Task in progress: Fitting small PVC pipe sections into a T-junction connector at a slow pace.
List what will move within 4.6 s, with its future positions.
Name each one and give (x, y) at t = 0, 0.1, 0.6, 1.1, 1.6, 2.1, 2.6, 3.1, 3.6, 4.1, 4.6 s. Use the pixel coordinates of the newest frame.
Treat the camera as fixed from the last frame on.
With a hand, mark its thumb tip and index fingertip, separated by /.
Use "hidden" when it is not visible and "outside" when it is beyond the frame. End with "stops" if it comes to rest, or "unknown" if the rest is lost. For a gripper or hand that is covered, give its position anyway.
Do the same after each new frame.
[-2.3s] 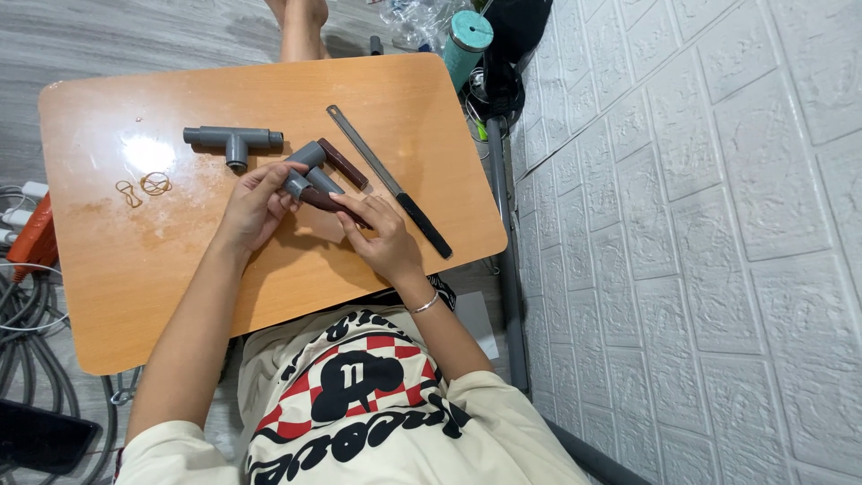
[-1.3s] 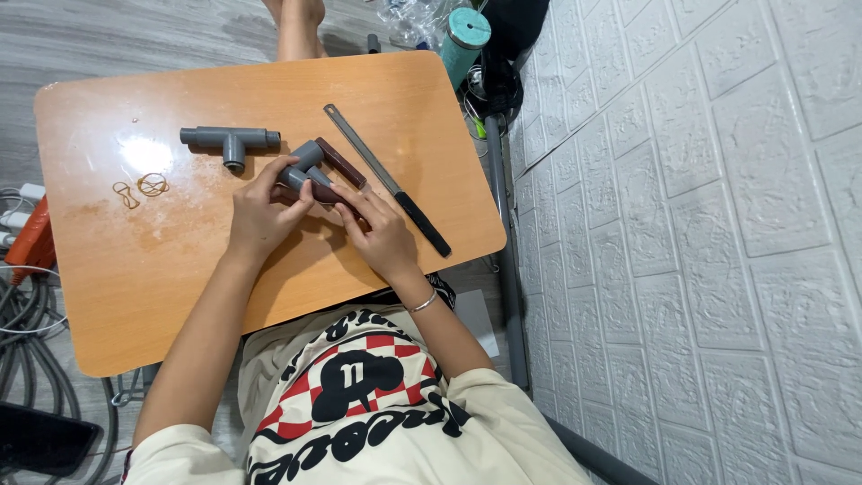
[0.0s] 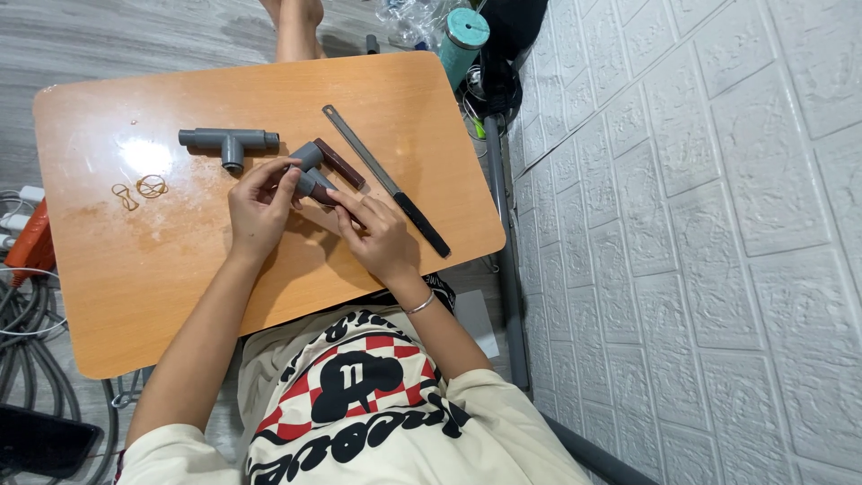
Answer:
short gray PVC pipe section: (303, 183) (303, 184) (301, 178) (312, 184) (317, 191) (309, 187) (306, 181) (295, 173) (300, 179) (305, 182) (322, 179)
rolled maroon sandpaper: (334, 201) (334, 201) (334, 196) (342, 203) (349, 206) (343, 204) (343, 199) (354, 185) (342, 200) (345, 197) (358, 197)
left hand: (294, 171)/(298, 159) (294, 173)/(298, 159) (285, 166)/(298, 166) (306, 178)/(312, 162) (313, 189)/(314, 172) (300, 174)/(305, 173) (305, 183)/(302, 162) (298, 176)/(290, 156) (292, 176)/(298, 157) (304, 186)/(301, 162) (333, 197)/(323, 167)
right hand: (335, 208)/(328, 190) (336, 208)/(327, 192) (342, 208)/(335, 189) (346, 207)/(337, 190) (336, 212)/(340, 189) (334, 211)/(337, 190) (335, 209)/(336, 187) (355, 198)/(357, 177) (342, 214)/(342, 191) (341, 209)/(344, 189) (356, 207)/(358, 186)

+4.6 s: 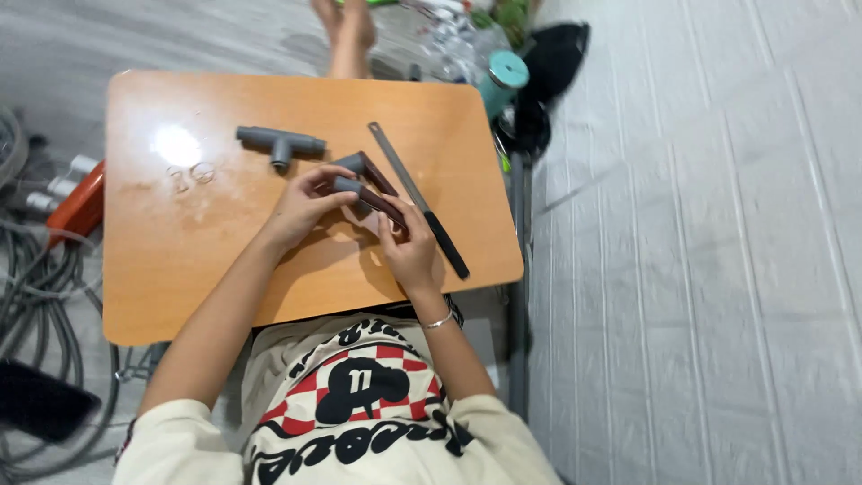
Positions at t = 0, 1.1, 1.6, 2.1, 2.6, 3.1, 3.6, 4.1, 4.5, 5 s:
short gray PVC pipe section: (347, 187) (323, 181) (325, 191) (321, 193) (327, 196) (329, 192) (327, 193) (323, 204) (322, 207) (327, 200)
rolled maroon sandpaper: (381, 206) (367, 195) (365, 206) (362, 211) (367, 210) (370, 206) (369, 210) stops
left hand: (357, 205)/(349, 175) (340, 193)/(324, 170) (331, 194)/(331, 174) (328, 190)/(330, 174) (335, 195)/(334, 179) (340, 200)/(333, 175) (335, 199)/(336, 178) (339, 207)/(338, 200) (340, 206)/(336, 201) (344, 211)/(341, 193)
right hand: (379, 215)/(382, 196) (370, 209)/(372, 190) (366, 218)/(369, 200) (369, 221)/(369, 205) (370, 220)/(370, 206) (373, 217)/(376, 201) (374, 220)/(372, 207) (371, 223)/(371, 211) (364, 226)/(363, 211) (364, 219)/(367, 206)

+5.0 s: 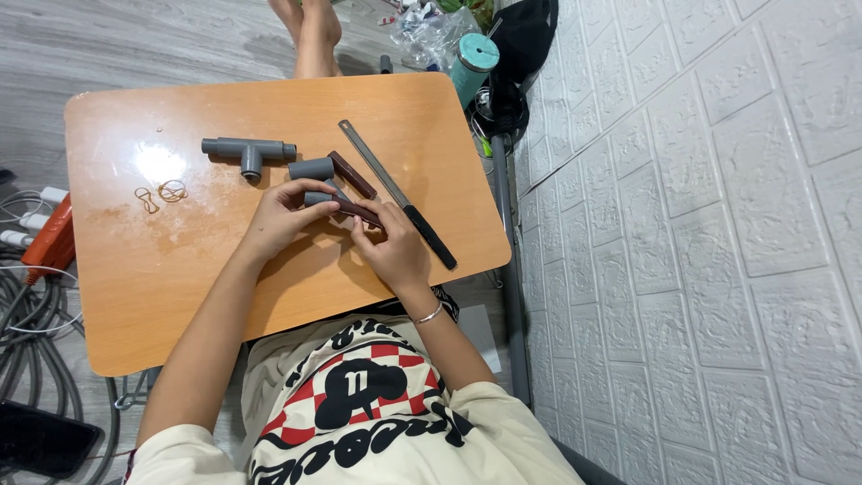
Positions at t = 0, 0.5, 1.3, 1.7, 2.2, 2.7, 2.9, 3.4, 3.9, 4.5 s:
short gray PVC pipe section: (318, 201) (316, 195) (323, 201) (325, 200) (329, 207) (327, 208) (322, 206) (315, 207) (330, 217) (336, 225)
rolled maroon sandpaper: (357, 212) (354, 209) (362, 215) (367, 215) (368, 216) (371, 218) (367, 216) (356, 220) (367, 228) (370, 236)
left hand: (336, 211)/(333, 193) (336, 208)/(331, 187) (338, 212)/(332, 191) (338, 210)/(333, 190) (336, 218)/(339, 195) (331, 205)/(338, 199) (323, 193)/(334, 199) (310, 177)/(325, 207) (331, 195)/(335, 214) (337, 204)/(340, 220)
right hand: (355, 219)/(358, 205) (354, 218)/(356, 203) (355, 222)/(357, 208) (357, 221)/(365, 198) (363, 221)/(373, 209) (369, 220)/(379, 211) (367, 217)/(376, 209) (351, 228)/(356, 217) (364, 226)/(373, 221) (367, 235)/(377, 236)

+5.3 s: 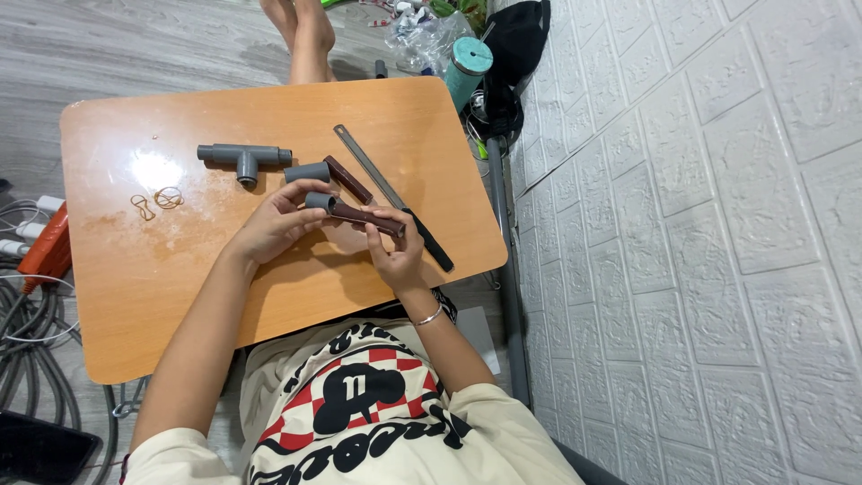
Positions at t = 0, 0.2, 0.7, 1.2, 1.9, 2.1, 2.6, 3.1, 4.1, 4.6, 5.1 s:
short gray PVC pipe section: (319, 202) (322, 206) (323, 206) (324, 217) (331, 214) (334, 212) (337, 215) (338, 217) (322, 195) stops
rolled maroon sandpaper: (368, 220) (369, 218) (369, 218) (362, 225) (356, 217) (361, 218) (366, 218) (366, 215) (370, 215) (353, 206) (350, 206)
left hand: (321, 213)/(324, 185) (325, 223)/(327, 195) (324, 222)/(328, 194) (320, 199)/(332, 213) (328, 225)/(335, 204) (329, 229)/(336, 206) (334, 232)/(340, 207) (330, 225)/(337, 206) (318, 200)/(320, 183) (322, 205)/(321, 183) (325, 209)/(326, 186)
right hand: (364, 221)/(371, 212) (372, 219)/(379, 210) (369, 219)/(376, 210) (352, 224)/(361, 217) (354, 228)/(357, 221) (358, 226)/(362, 221) (363, 226)/(368, 222) (368, 220)/(371, 217) (369, 221)/(373, 217) (350, 223)/(349, 204) (348, 225)/(345, 206)

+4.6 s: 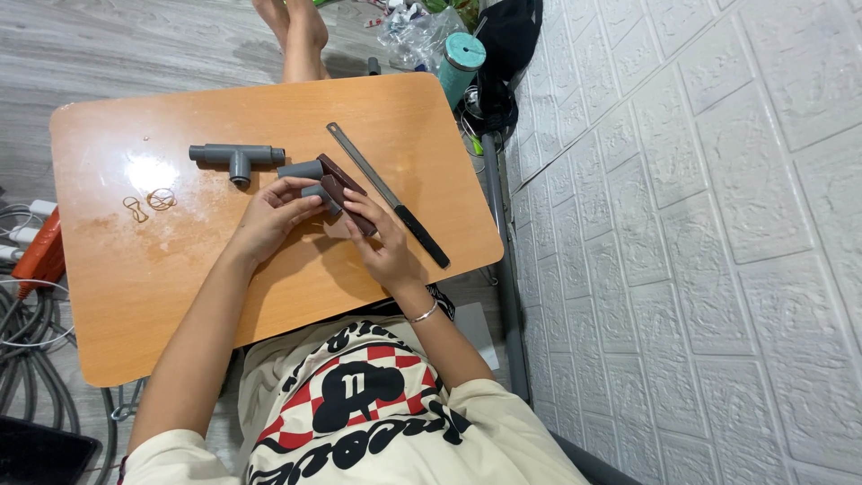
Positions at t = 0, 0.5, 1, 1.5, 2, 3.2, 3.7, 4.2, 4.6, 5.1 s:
rolled maroon sandpaper: (347, 205) (344, 204) (353, 198) (341, 207) (353, 200) (328, 217) (324, 217) (319, 212) stops
left hand: (317, 204)/(315, 182) (319, 208)/(320, 185) (320, 210)/(326, 189) (296, 185)/(309, 188) (310, 198)/(319, 200) (313, 205)/(321, 197) (312, 199)/(320, 198) (307, 196)/(320, 187) stops
right hand: (344, 221)/(344, 203) (343, 223)/(340, 204) (351, 214)/(348, 195) (342, 226)/(338, 208) (353, 214)/(351, 197) (326, 232)/(317, 219) (325, 239)/(312, 230) stops

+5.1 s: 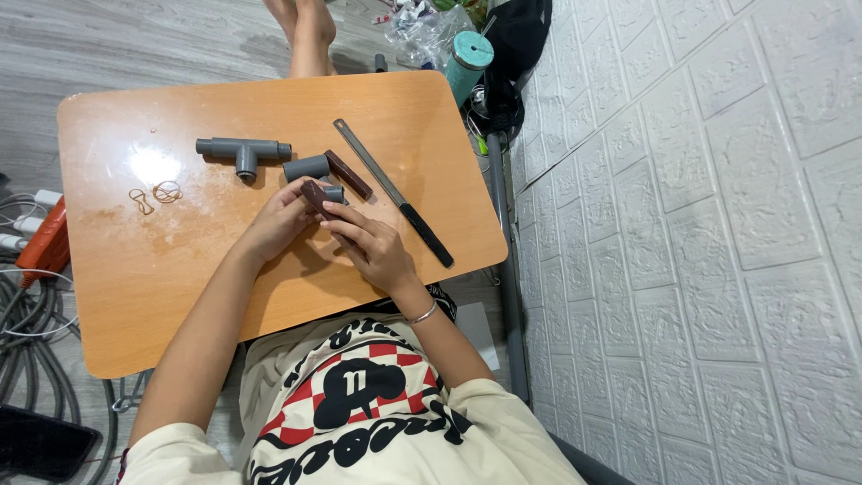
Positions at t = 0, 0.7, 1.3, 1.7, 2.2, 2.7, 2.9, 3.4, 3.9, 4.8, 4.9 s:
short gray PVC pipe section: (333, 195) (322, 200) (335, 197) (335, 197) (333, 198) (310, 180) (317, 185) (319, 204) (312, 201) stops
rolled maroon sandpaper: (325, 209) (336, 209) (334, 209) (333, 210) (339, 208) (355, 206) (349, 212) (348, 219) stops
left hand: (314, 194)/(328, 183) (316, 194)/(320, 189) (318, 196)/(321, 185) (320, 203)/(324, 186) (323, 199)/(324, 184) (298, 175)/(308, 170) (297, 175)/(318, 180) (311, 181)/(324, 201) (304, 174)/(315, 205) stops
right hand: (332, 233)/(320, 224) (335, 228)/(326, 218) (333, 230)/(324, 223) (324, 247)/(315, 234) (329, 240)/(320, 227) (353, 223)/(346, 206) (347, 231)/(344, 211) (344, 232)/(343, 207) (344, 232)/(346, 212) (351, 232)/(352, 215) (352, 233)/(352, 218)

